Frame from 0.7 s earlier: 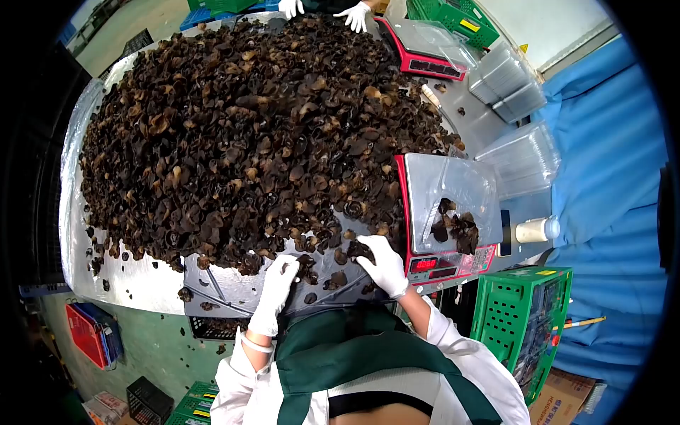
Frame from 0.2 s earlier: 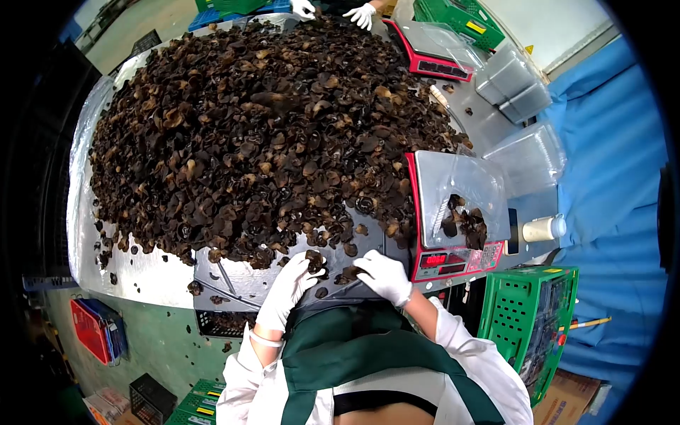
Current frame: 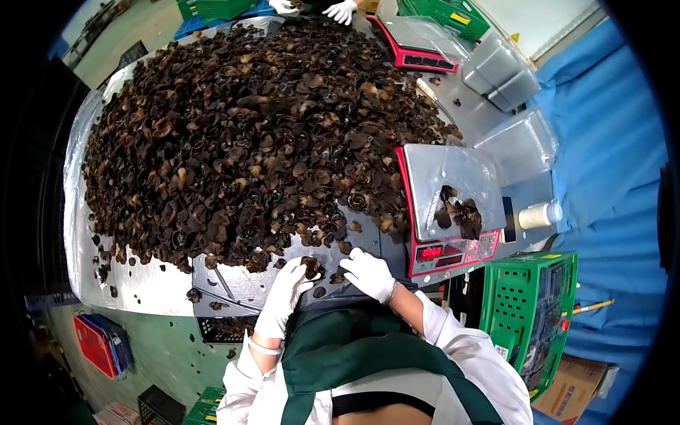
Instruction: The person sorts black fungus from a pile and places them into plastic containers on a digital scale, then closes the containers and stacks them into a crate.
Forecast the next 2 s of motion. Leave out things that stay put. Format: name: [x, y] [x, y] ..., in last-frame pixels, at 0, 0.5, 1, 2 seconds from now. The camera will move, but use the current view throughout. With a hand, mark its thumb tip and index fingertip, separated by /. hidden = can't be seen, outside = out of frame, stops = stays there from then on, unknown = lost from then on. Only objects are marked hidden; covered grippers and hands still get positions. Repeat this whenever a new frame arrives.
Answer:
handful of black fungus: [339, 274] [373, 269] [467, 216] [466, 217]
left hand: [303, 267]/[309, 259] [354, 273]/[355, 260] [353, 255]/[345, 240] [334, 293]/[331, 285]
right hand: [347, 274]/[341, 260] [379, 252]/[364, 248] [482, 207]/[483, 196] [364, 289]/[363, 285]

